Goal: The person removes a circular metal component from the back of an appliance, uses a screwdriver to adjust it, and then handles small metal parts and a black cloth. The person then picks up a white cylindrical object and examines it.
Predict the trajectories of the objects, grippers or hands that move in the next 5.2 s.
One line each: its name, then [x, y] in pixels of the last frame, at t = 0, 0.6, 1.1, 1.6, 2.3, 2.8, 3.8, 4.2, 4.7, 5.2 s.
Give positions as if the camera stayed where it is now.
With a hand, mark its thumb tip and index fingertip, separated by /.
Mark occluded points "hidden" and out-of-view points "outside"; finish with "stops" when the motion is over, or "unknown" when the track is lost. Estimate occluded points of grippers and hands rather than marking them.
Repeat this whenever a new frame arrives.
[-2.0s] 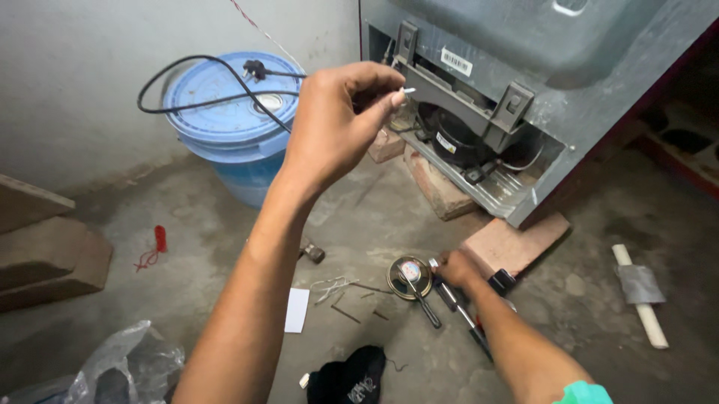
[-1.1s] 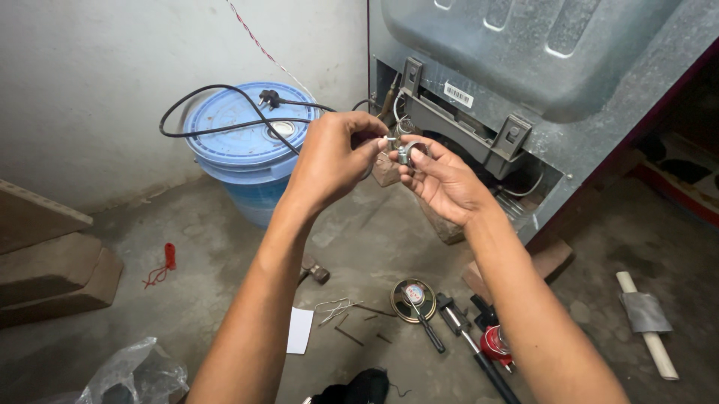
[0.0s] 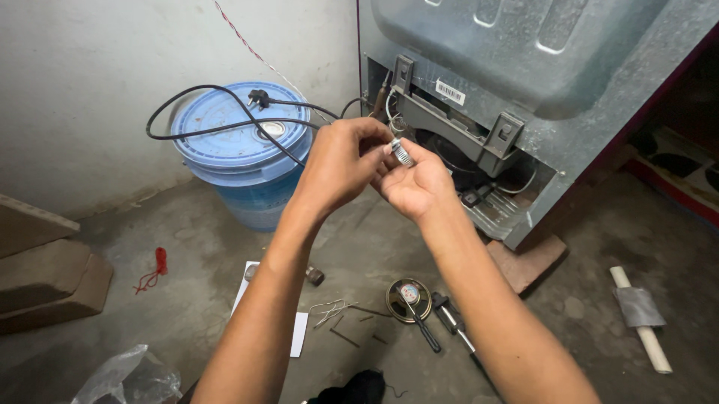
metal hose clamp: [402, 154] [403, 154] [413, 146] [408, 134] [396, 135] [401, 137] [392, 127] stops
small silver bolt: [385, 143] [382, 138] [401, 159] [395, 160] hidden hidden [406, 157] stops
left hand: [387, 150]/[387, 137] [371, 139]/[382, 136] [397, 153]/[393, 146] [396, 142]/[396, 133] [397, 140]/[397, 119] [389, 120]/[398, 113] [373, 119]/[375, 115] [373, 119]/[375, 105] [376, 117]/[382, 110] [384, 120]/[387, 109]
right hand: [400, 138]/[387, 137] [404, 142]/[385, 139] [413, 135]/[404, 128] [421, 121]/[406, 111] [411, 115]/[393, 119] [412, 116]/[394, 108] [409, 119]/[396, 117] [408, 117]/[394, 115] [406, 116]/[392, 112] [406, 117]/[393, 109]

